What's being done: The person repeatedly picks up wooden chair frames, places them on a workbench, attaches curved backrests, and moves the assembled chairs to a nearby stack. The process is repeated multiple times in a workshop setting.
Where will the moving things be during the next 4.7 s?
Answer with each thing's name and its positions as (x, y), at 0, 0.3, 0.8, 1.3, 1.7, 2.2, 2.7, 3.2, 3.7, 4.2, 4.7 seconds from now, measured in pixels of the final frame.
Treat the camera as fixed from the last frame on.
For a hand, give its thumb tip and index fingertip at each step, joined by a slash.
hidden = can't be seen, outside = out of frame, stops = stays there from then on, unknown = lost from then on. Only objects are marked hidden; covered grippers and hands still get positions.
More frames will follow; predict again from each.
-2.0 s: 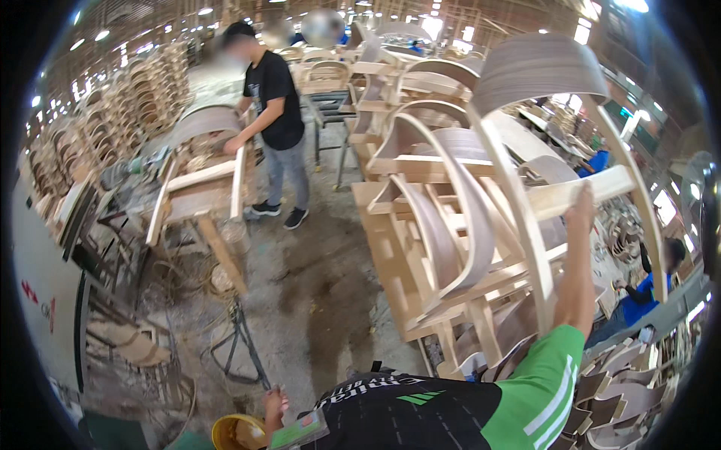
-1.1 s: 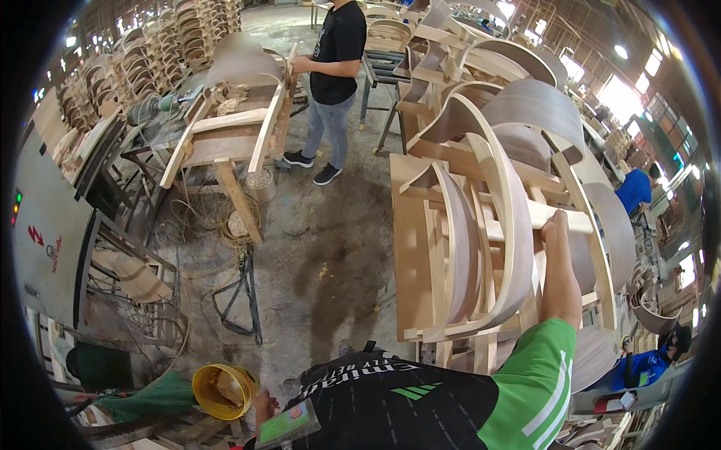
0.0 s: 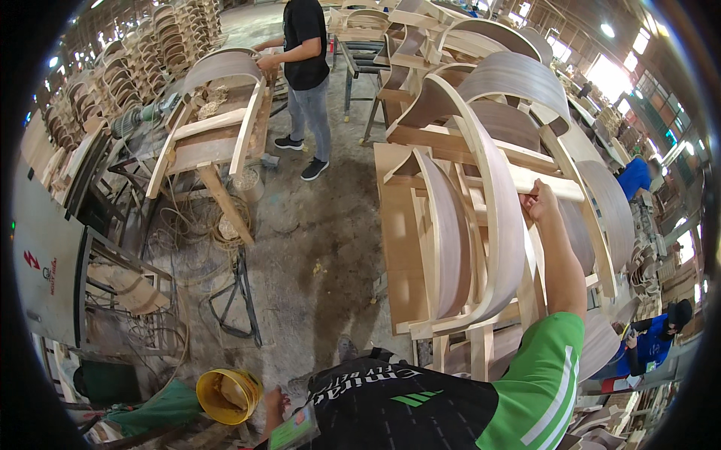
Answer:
assembled wooden chair frame with backrest: (543, 171) (538, 168) (528, 168) (545, 152) stops
left hand: (281, 378)/(286, 386) (275, 374)/(281, 380) (280, 392)/(286, 397) (277, 436)/(285, 437) outside outside outside unknown
right hand: (537, 174)/(533, 182) (537, 173)/(533, 178) (526, 166)/(522, 176) (568, 154)/(546, 152) (278, 361)/(276, 361) outside outside outside outside unknown

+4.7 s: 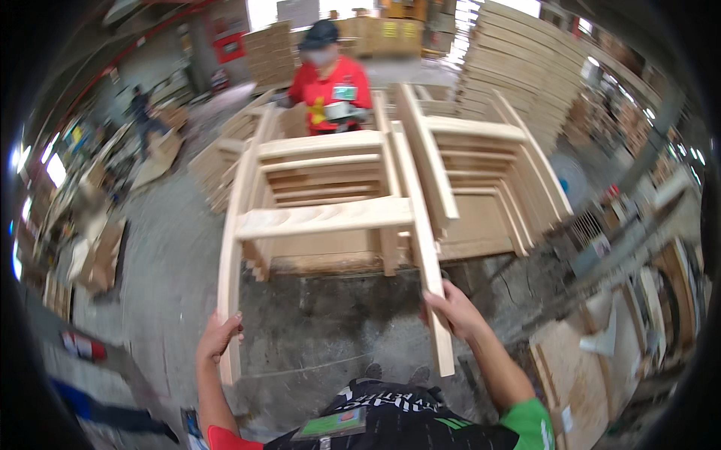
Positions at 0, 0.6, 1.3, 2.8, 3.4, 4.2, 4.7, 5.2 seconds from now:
H-shaped light wooden chair frame: (324, 216) (371, 267) (528, 429) (568, 405) stops
left hand: (238, 313)/(237, 311) (277, 331)/(273, 336) (485, 390)/(484, 383) (547, 377)/(542, 361) outside outside outside unknown
right hand: (425, 297)/(428, 288) (471, 347)/(490, 324) outside outside unknown

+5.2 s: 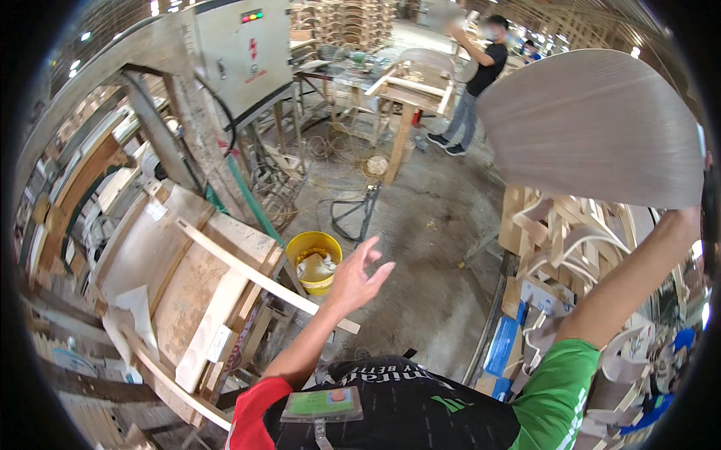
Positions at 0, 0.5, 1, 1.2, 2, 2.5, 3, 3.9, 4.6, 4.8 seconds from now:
curved brown veneer backrest: (591, 129) (400, 159) (327, 222) (293, 232) (218, 257) (135, 266) (117, 257) (124, 261) (137, 252) (139, 249)
left hand: (389, 268)/(375, 240) (314, 224)/(280, 201) (244, 292)/(226, 257) (209, 308)/(193, 270) (155, 357)/(138, 337) (131, 356)/(118, 352) (109, 331)/(101, 326) (118, 335)/(107, 330) stops

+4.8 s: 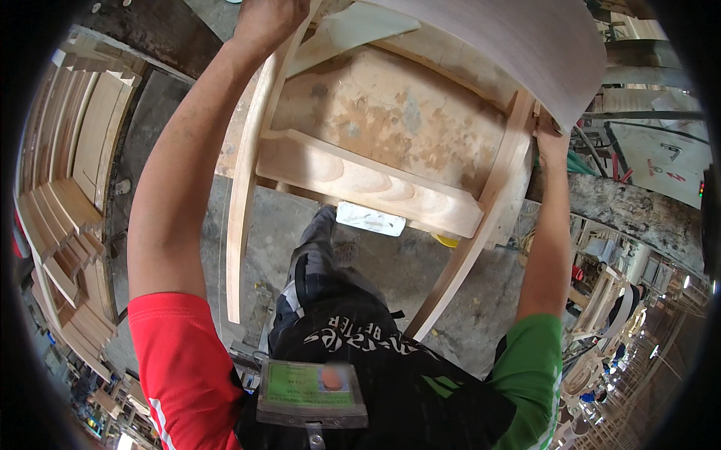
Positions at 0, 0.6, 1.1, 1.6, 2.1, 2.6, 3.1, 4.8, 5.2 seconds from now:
H-shaped light wooden chair frame: (367, 182) (367, 182) (367, 182) (382, 179) (398, 132) (429, 79) (437, 33) stops
curved brown veneer backrest: (501, 32) (473, 4) outside (475, 4) outside outside outside outside outside
left hand: outside outside outside (258, 87)/(243, 65) (240, 228)/(258, 237) (256, 156)/(267, 169) (270, 83)/(276, 109) (255, 111)/(268, 140) (254, 112)/(268, 139)
right hand: (540, 105)/(538, 103) (572, 131)/(578, 111) (578, 44)/(607, 37) (465, 267)/(478, 254) (449, 289)/(439, 292) (481, 246)/(466, 251) (489, 210)/(476, 216) (492, 202)/(480, 203) (494, 204)/(482, 208)

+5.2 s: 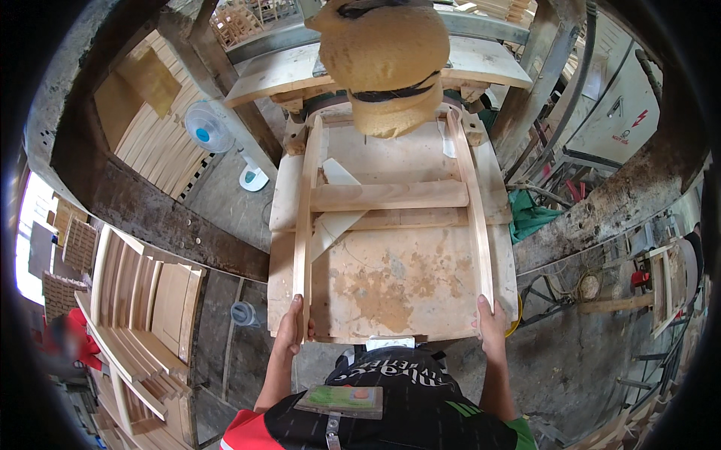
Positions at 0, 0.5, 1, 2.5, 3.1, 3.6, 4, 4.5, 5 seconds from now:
curved brown veneer backrest: (383, 101) (379, 101) (387, 101) (402, 101) (399, 99) (397, 100) (399, 98) stops

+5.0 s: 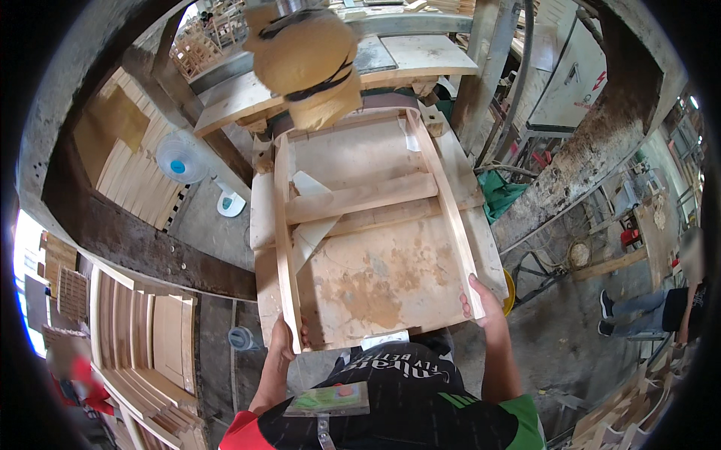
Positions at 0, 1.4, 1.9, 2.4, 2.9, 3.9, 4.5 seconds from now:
H-shaped light wooden chair frame: (360, 198) (363, 227) (369, 280) (378, 278) stops
curved brown veneer backrest: (360, 103) (347, 113) (350, 152) stops
white sheet with cut-out corner: (314, 223) (314, 223) (314, 223) (322, 218) (364, 214) (392, 214) (374, 220)
left hand: (286, 310)/(303, 319) (275, 351)/(295, 358) (304, 399)/(308, 404) (310, 256)/(296, 239) (380, 234)/(361, 221) (400, 258)/(403, 255) (402, 229)/(399, 216)
right hand: (472, 274)/(462, 288) (485, 318)/(472, 327) (469, 365)/(465, 367) (473, 328)/(481, 312) (413, 282)/(422, 266) (412, 245)/(413, 248) (457, 221)/(453, 220)

